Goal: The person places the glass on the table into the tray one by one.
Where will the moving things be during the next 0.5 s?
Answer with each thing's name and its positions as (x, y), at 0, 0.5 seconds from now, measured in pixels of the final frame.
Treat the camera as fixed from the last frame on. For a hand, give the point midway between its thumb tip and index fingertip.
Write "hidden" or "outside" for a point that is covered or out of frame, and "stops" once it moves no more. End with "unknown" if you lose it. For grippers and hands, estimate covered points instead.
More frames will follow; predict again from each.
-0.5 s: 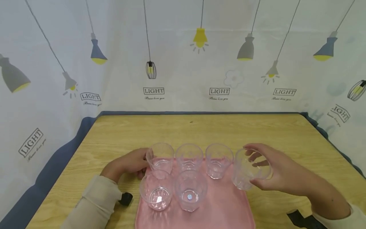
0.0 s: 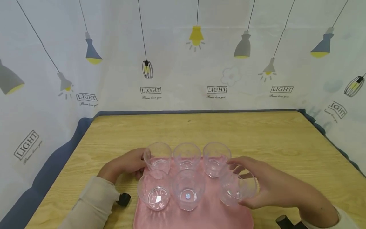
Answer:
clear plastic glass: (236, 187) (226, 192)
right hand: (230, 179) (222, 185)

